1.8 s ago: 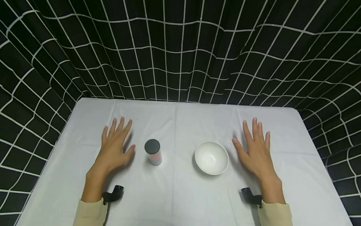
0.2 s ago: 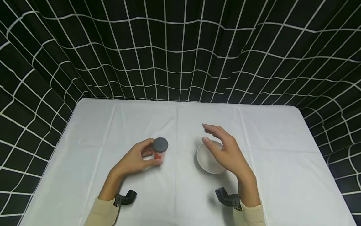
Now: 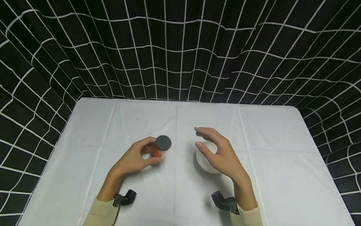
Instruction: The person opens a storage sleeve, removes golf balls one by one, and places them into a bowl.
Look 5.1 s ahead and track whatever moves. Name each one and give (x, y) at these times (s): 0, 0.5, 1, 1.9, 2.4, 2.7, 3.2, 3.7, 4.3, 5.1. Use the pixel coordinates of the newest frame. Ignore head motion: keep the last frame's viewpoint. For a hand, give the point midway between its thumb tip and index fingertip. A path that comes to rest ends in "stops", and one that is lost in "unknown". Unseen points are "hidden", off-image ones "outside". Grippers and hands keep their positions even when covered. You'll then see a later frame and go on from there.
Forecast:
clear plastic storage sleeve: (159, 150) (157, 150) (157, 150) (157, 151) (156, 150) (155, 149) (157, 150) (156, 150) (153, 147) (150, 146)
dark gray round cap: (164, 143) (171, 145) (175, 149) (175, 153) (175, 152) (175, 151) (176, 152) (176, 152) (183, 144) (170, 153)
orange golf ball: (157, 153) (156, 150) (156, 150) (156, 150) (155, 149) (155, 150) (156, 150) (155, 150) (151, 147) (148, 146)
blue golf ball: hidden (147, 152) (145, 152) (145, 151) (144, 151) (143, 151) (144, 151) (143, 152) (140, 149) (136, 148)
left hand: (172, 149) (171, 147) (172, 147) (171, 148) (171, 147) (170, 147) (171, 147) (170, 147) (167, 145) (164, 144)
right hand: (202, 134) (188, 142) (182, 146) (182, 152) (181, 151) (181, 149) (182, 151) (183, 151) (189, 142) (176, 150)

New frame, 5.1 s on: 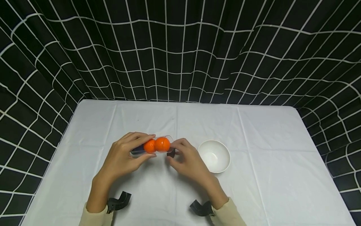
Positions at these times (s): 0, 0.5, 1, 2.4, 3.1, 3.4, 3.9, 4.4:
dark gray round cap: (171, 153) (171, 155) (175, 159) stops
orange golf ball: (162, 144) (163, 144) (164, 145) (164, 145) (161, 145) (163, 146) (170, 147) (169, 147)
right hand: (177, 150) (177, 151) (181, 154) (186, 142) (181, 144) stops

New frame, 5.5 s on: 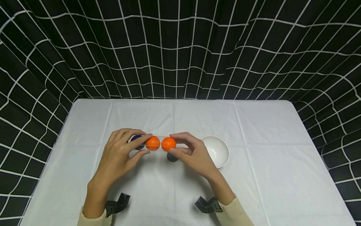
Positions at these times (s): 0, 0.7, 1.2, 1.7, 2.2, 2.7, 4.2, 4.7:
orange golf ball: (169, 144) (181, 140) (197, 136) (210, 137) (211, 141) (209, 145) hidden (212, 155)
right hand: (178, 142) (189, 138) (204, 135) (214, 135) (216, 140) (213, 143) (198, 137) (184, 142)

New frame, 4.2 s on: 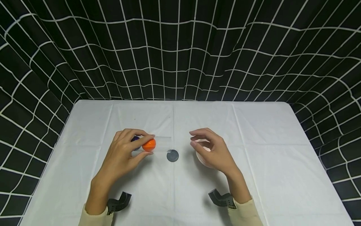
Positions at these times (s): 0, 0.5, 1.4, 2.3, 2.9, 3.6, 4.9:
orange golf ball: (149, 144) (148, 145) (169, 146) (175, 142) (190, 138) (203, 138) (207, 142)
blue golf ball: (136, 142) (136, 142) (156, 144) (137, 143) (137, 143) (138, 144) (140, 145)
right hand: (198, 137) (184, 142) (180, 143) (188, 140) (200, 137) (211, 137) (211, 143)

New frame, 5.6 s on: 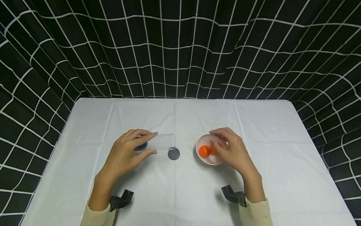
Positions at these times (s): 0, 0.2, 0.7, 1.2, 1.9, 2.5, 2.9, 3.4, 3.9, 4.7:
blue golf ball: (141, 144) (141, 144) (139, 142) (139, 140) (140, 140) (163, 143) (173, 144) (179, 142) (194, 137) (207, 135)
right hand: (216, 136) (215, 135) (206, 134) (193, 139) (184, 142) (183, 142) (183, 142) (189, 140) (201, 136) (212, 134)

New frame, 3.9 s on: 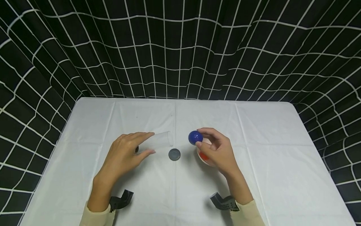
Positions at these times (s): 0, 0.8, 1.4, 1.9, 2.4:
blue golf ball: (195, 137) (209, 136) (209, 140) (207, 142) (206, 147)
right hand: (203, 137) (214, 136) (213, 139) (214, 138) (216, 136)

